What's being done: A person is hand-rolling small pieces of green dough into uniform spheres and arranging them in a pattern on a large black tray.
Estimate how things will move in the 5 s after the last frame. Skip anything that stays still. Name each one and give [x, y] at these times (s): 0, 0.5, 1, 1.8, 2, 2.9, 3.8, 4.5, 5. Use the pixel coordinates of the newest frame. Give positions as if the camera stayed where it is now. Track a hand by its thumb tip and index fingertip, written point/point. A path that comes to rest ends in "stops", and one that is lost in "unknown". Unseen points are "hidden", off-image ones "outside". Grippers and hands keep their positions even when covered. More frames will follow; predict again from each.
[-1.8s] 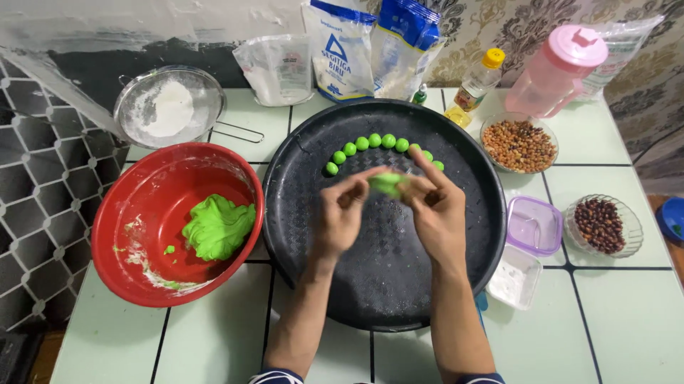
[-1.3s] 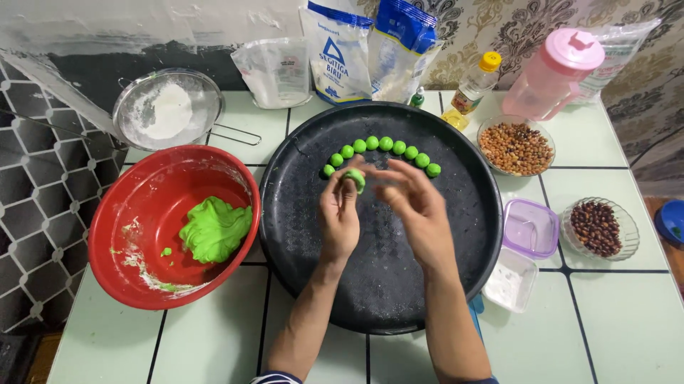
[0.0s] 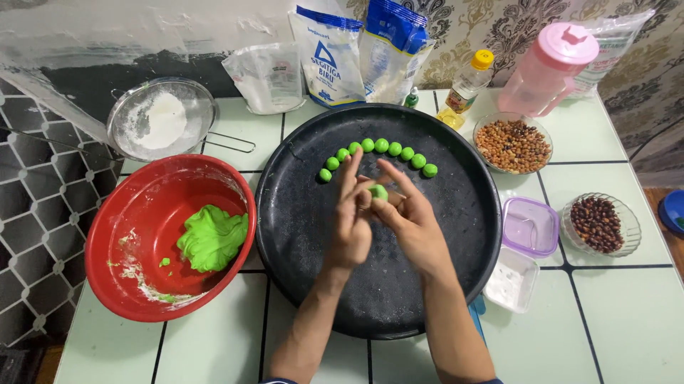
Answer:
small piece of green dough: [377, 193] [372, 192] [361, 189] [364, 176] [349, 181] [369, 177] [385, 207] [391, 193] [389, 183]
left hand: [365, 190]/[382, 183] [354, 188]/[379, 175] [356, 186]/[358, 167] [378, 201]/[376, 181] [349, 179]/[371, 178] [372, 188]/[382, 171] [373, 194]/[384, 188] [361, 186]/[388, 167] [364, 183]/[387, 167]
right hand: [378, 200]/[383, 160] [384, 193]/[399, 153] [378, 198]/[383, 160] [391, 214]/[393, 159] [408, 198]/[396, 163] [396, 204]/[392, 154] [385, 206]/[401, 166] [375, 206]/[391, 157] [405, 182]/[411, 152]

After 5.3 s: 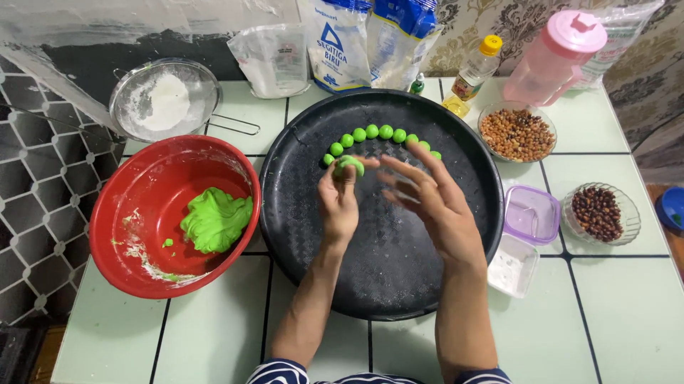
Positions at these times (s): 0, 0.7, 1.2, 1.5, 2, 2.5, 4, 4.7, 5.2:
small piece of green dough: [348, 166] [385, 186] [384, 176] [362, 171] [363, 166] [381, 178] [387, 191] [386, 185] [390, 176]
left hand: [354, 164]/[366, 157] [376, 176]/[394, 172] [384, 177]/[378, 144] [362, 167]/[367, 154] [372, 169]/[376, 149] [384, 185]/[378, 140] [383, 184]/[387, 175] [373, 184]/[377, 142] [372, 167]/[389, 156]
right hand: [423, 183]/[412, 142] [396, 188]/[409, 150] [441, 186]/[416, 150] [415, 181]/[429, 139] [415, 190]/[397, 146] [389, 185]/[399, 148] [393, 193]/[409, 158] [384, 192]/[399, 145] [392, 183]/[413, 139]

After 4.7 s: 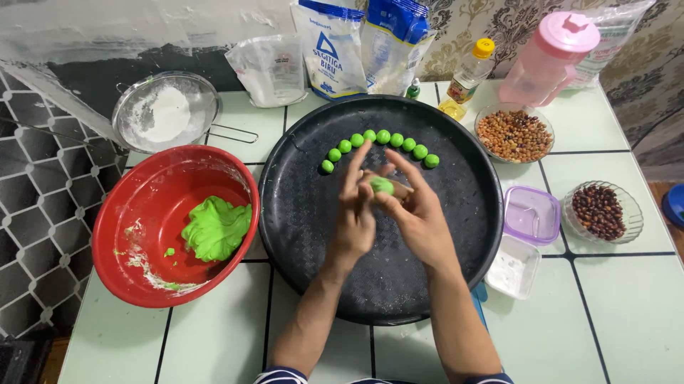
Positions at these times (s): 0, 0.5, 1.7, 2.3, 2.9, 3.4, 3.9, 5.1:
small piece of green dough: [381, 188] [384, 179] [381, 193] [361, 183] [384, 174] [381, 181] [382, 175] [385, 162]
left hand: [366, 188]/[370, 145] [366, 170]/[383, 159] [385, 185]/[398, 175] [343, 184]/[370, 158] [361, 172]/[384, 165] [358, 177]/[378, 142] [363, 172]/[386, 163] [369, 199]/[375, 161]
right hand: [379, 195]/[392, 148] [386, 186]/[406, 142] [380, 193]/[399, 145] [383, 195]/[392, 149] [393, 184]/[415, 139] [383, 189]/[393, 146] [394, 184]/[413, 140] [383, 184]/[400, 142]

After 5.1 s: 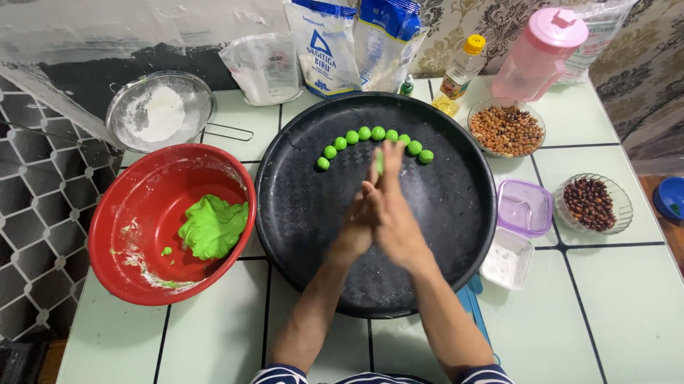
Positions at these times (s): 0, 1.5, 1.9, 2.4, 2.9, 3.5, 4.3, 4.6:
small piece of green dough: [379, 162] [387, 173] [387, 188] [350, 174] [383, 185] [372, 177] [367, 166] [389, 182]
left hand: [365, 200]/[370, 162] [349, 187]/[383, 148] [369, 173]/[386, 167] [344, 166]/[364, 161] [376, 179]/[380, 170] [355, 171]/[370, 162] [376, 179]/[376, 163] [369, 193]/[373, 139]
right hand: [378, 184]/[394, 142] [379, 190]/[394, 144] [391, 186]/[404, 151] [402, 179]/[403, 148] [392, 188]/[406, 150] [401, 179]/[419, 138] [401, 197]/[387, 154] [386, 189]/[392, 148]

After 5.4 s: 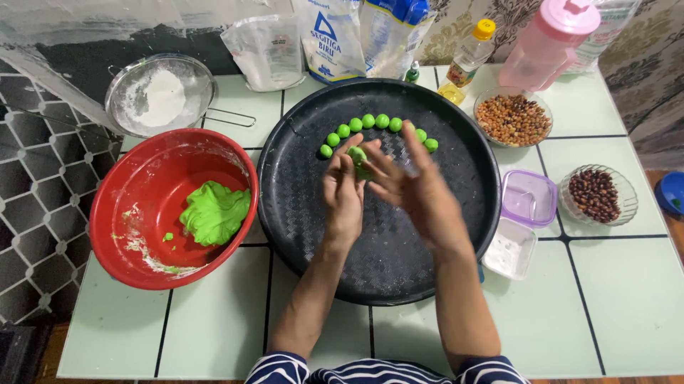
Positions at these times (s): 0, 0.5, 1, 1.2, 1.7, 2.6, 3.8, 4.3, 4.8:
small piece of green dough: [358, 160] [369, 164] [386, 179] [388, 157] [345, 172] [364, 197] hidden hidden [394, 221]
left hand: [347, 157]/[361, 139] [361, 168]/[378, 155] [389, 178]/[396, 158] [364, 166]/[391, 139] [328, 149]/[357, 158] [344, 192]/[364, 137] [385, 223]/[378, 189] [339, 226]/[367, 164] [374, 238]/[391, 216]
right hand: [406, 175]/[397, 128] [413, 171]/[405, 131] [384, 176]/[401, 135] [399, 167]/[407, 126] [433, 168]/[396, 136] [373, 212]/[390, 160] [396, 235]/[406, 154] [398, 213]/[414, 139] [395, 177]/[439, 127]

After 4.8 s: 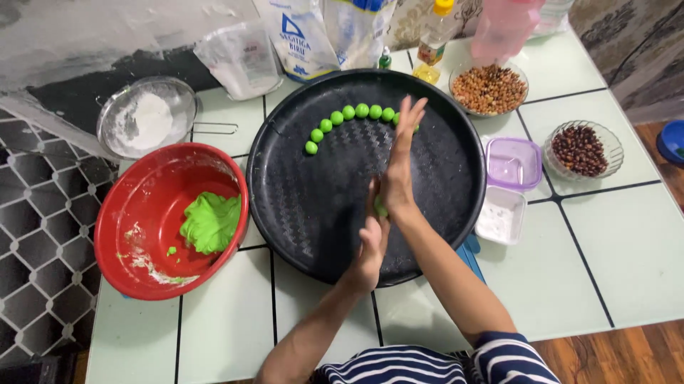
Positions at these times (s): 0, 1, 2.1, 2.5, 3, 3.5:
small piece of green dough: [379, 206] [379, 206] hidden hidden [341, 186] [341, 162]
left hand: [364, 226]/[376, 202] [386, 195]/[387, 167] [300, 174]/[356, 164] [308, 182]/[352, 174] [290, 189]/[310, 176] [338, 157]/[337, 149]
right hand: [374, 163]/[406, 107] [394, 172]/[406, 128] [422, 183]/[406, 165] [350, 201]/[351, 170] [354, 197]/[346, 190] [349, 158]/[342, 143]

